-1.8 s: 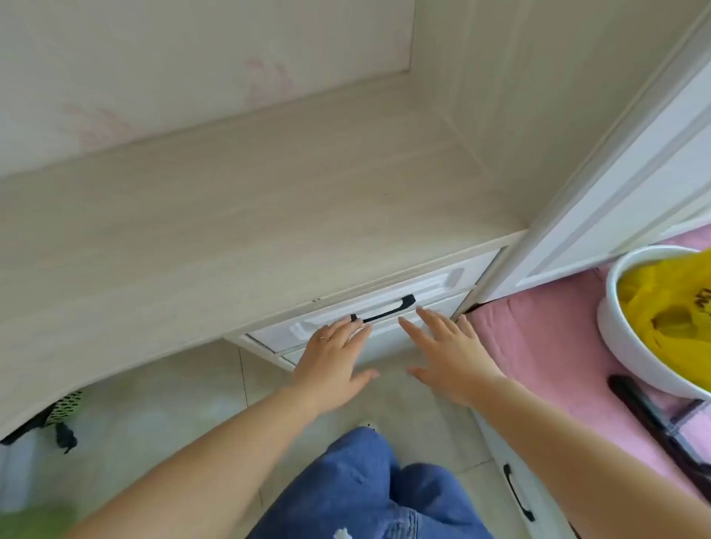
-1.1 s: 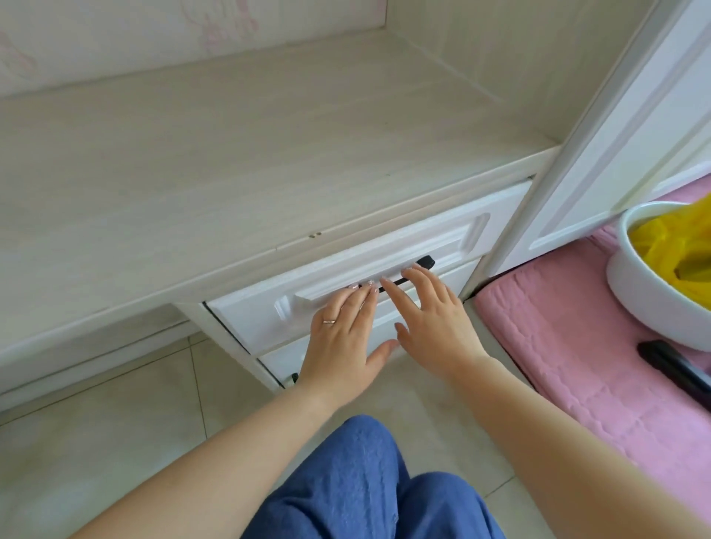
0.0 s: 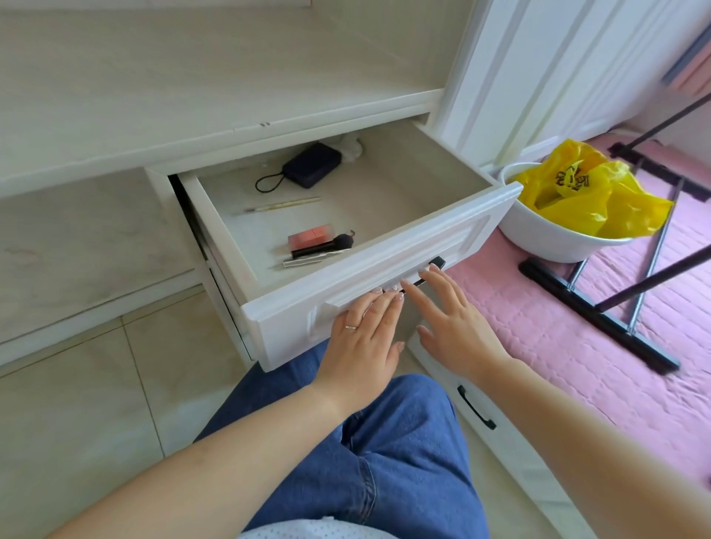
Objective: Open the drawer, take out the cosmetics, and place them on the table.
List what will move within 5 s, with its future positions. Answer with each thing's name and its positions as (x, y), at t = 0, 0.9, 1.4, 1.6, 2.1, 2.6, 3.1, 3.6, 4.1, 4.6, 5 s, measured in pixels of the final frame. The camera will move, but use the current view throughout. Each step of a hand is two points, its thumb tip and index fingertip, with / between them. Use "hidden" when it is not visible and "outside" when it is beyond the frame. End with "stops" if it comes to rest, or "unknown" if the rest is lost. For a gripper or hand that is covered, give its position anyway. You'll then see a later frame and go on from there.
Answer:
white drawer with black handle: (353, 242) (358, 234) (364, 247) (368, 251) (364, 251) (357, 241) stops
small coral pink cosmetic bottle: (310, 238) (310, 238) (310, 238) (310, 238) (310, 238) (310, 238) (310, 238) (338, 233) (320, 178) (13, 41) outside
tall light blue cosmetic bottle: hidden hidden hidden hidden hidden (423, 272) (423, 272) (428, 270) (381, 209) (167, 37) outside
left hand: (400, 339)/(395, 296) (350, 275)/(368, 245) (373, 306)/(388, 267) (376, 318)/(390, 279) (378, 320)/(392, 283) (369, 237)/(378, 215) (340, 266)/(339, 246) (338, 253)/(332, 252) (319, 195)/(324, 182) (44, 58)/(29, 31) outside
right hand: (421, 332)/(408, 282) (379, 278)/(378, 239) (399, 293)/(395, 264) (404, 297)/(400, 268) (405, 304)/(398, 266) (409, 244)/(393, 220) (424, 272)/(406, 262) (423, 274)/(411, 267) (384, 207)/(371, 197) (159, 1)/(154, 2) outside

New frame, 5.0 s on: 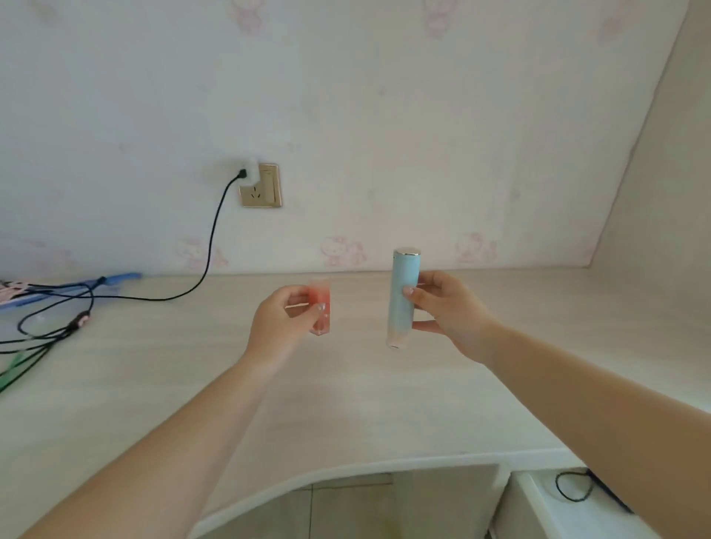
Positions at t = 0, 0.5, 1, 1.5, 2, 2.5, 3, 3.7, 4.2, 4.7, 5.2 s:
small coral pink cosmetic bottle: (320, 307) (289, 298) (287, 300) (280, 299) stops
tall light blue cosmetic bottle: (402, 298) (335, 280) (334, 282) stops
thin yellow eyebrow brush: outside outside outside outside outside outside outside outside outside (548, 373) (409, 332)
black powder brush: outside outside outside outside outside outside outside outside outside (609, 375) (455, 323)
left hand: (319, 309)/(317, 297) (286, 299)/(285, 288) (286, 302)/(280, 287) (352, 275)/(345, 259) (683, 477)/(684, 450) outside outside outside (709, 538)/outside (526, 364)/(523, 358) (404, 326)/(410, 315)
right hand: (404, 288)/(403, 280) (333, 272)/(332, 265) (328, 277)/(331, 266) (404, 274)/(405, 258) outside outside outside outside outside (598, 356)/(597, 334) (448, 310)/(453, 308)

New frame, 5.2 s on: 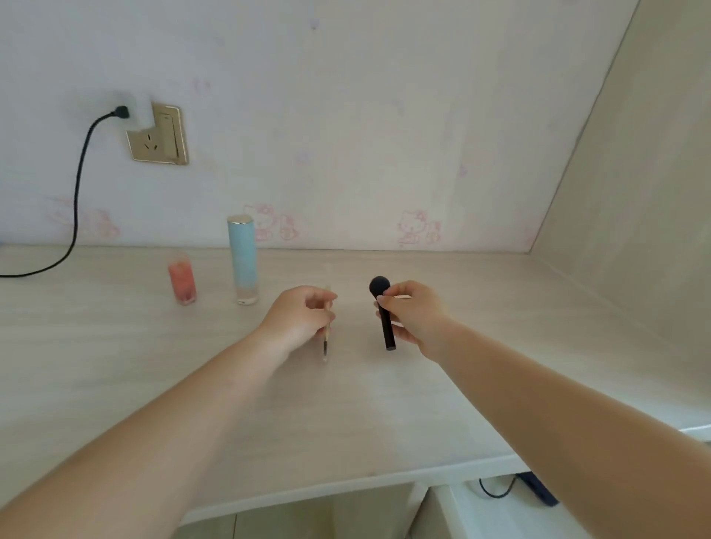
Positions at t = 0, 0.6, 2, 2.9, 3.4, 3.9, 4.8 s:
thin yellow eyebrow brush: (328, 325) (309, 306) stops
black powder brush: (384, 313) (353, 297) stops
slim pale pink eyeshadow brush: outside outside outside outside outside outside (417, 327)
silver cosmetic pen: outside outside outside outside outside outside (466, 309)
left hand: (327, 315)/(336, 302) (318, 302)/(324, 296) outside/(673, 527) outside outside outside (421, 329)/(416, 320)
right hand: (379, 298)/(384, 296) (346, 287)/(342, 284) outside outside outside outside (463, 336)/(466, 341)

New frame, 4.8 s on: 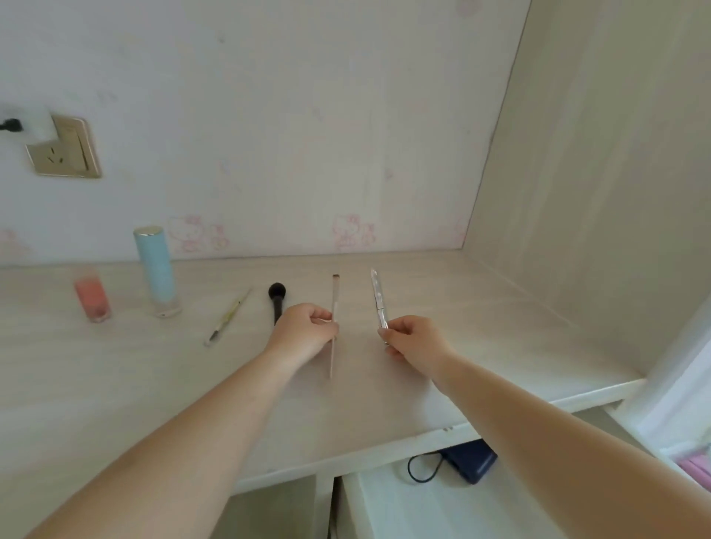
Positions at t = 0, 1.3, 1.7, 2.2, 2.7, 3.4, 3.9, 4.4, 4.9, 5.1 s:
white drawer with black handle: (455, 495) (455, 495) (455, 495) (455, 495) (455, 495) outside outside (491, 508) (473, 472) (466, 454)
slim pale pink eyeshadow brush: (334, 325) (329, 306) stops
silver cosmetic pen: (380, 304) (361, 297) stops
left hand: (338, 326)/(334, 318) (326, 298)/(324, 300) (335, 299)/(334, 298) (497, 434)/(498, 428) outside outside outside outside/(489, 451) (459, 497)/(438, 374) (438, 467)/(434, 377)
right hand: (377, 330)/(380, 335) (360, 303)/(367, 304) (379, 307)/(382, 301) (524, 459)/(512, 429) outside outside outside (535, 531)/(527, 419) (507, 466)/(509, 380) (501, 446)/(509, 382)

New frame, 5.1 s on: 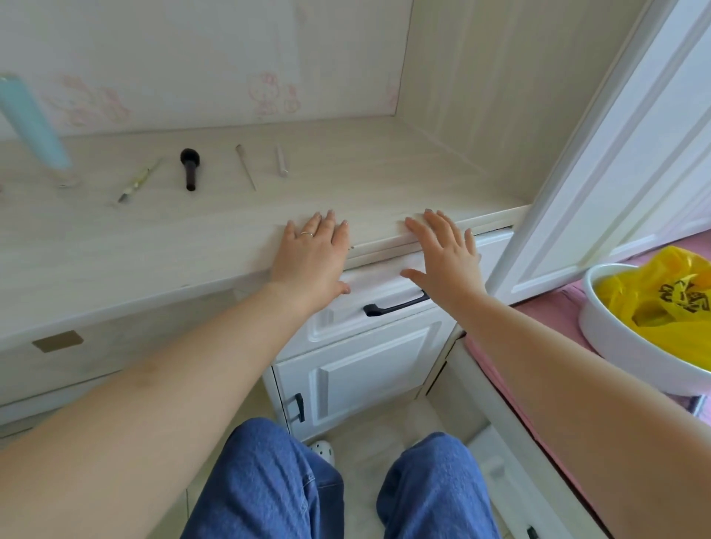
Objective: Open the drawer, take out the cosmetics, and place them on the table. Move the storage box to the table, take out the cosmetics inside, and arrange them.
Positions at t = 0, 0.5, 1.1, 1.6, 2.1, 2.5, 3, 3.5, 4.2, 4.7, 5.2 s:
left hand: (349, 286)/(343, 215) (330, 266)/(340, 213) (282, 263)/(280, 222) outside outside unknown
right hand: (405, 267)/(412, 214) (404, 264)/(412, 219) (351, 234)/(352, 196) (7, 276)/outside outside unknown

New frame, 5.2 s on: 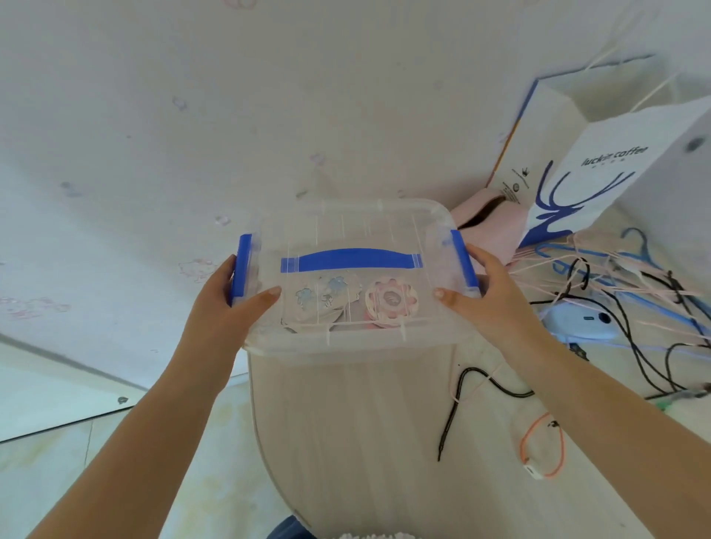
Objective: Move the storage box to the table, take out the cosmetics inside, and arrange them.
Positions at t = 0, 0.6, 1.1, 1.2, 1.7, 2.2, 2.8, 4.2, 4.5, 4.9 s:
clear storage box with blue handle and latches: (353, 280) (678, 480) outside outside outside hidden hidden hidden hidden hidden
left hand: (275, 288)/(262, 256) (558, 458)/(546, 393) outside outside outside unknown
right hand: (433, 286)/(460, 241) outside outside outside unknown

